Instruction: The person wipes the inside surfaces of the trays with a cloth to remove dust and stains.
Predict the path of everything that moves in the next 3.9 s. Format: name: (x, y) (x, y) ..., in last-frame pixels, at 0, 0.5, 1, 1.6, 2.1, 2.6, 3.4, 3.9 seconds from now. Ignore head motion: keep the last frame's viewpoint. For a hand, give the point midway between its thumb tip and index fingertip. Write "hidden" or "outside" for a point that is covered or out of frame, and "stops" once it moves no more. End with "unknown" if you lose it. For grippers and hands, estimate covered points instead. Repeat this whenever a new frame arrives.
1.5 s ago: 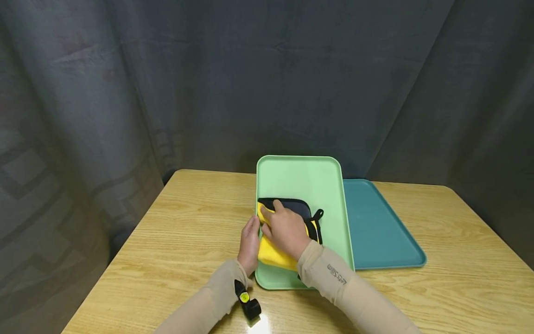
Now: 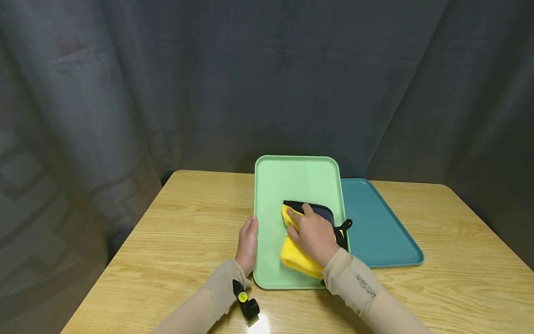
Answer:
yellow and dark gray cloth: (311, 238) (327, 239) (341, 241) (345, 244) (342, 246) (338, 248) (320, 248) (301, 248)
right hand: (291, 218) (309, 217) (329, 216) (336, 220) (332, 222) (327, 224) (303, 227) (281, 228)

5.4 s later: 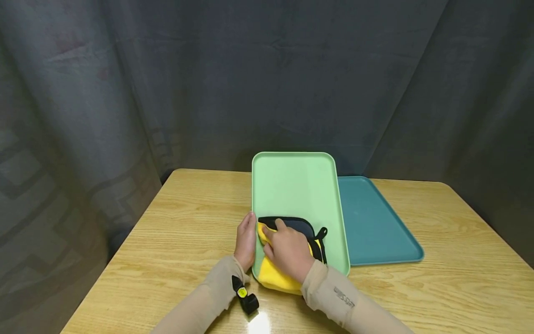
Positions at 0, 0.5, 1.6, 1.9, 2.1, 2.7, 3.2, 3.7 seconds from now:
yellow and dark gray cloth: (289, 254) (304, 255) (344, 256) (351, 257) (351, 258) (351, 262) (337, 265) (319, 266)
right hand: (267, 237) (284, 236) (330, 232) (337, 233) (337, 234) (335, 240) (319, 243) (298, 246)

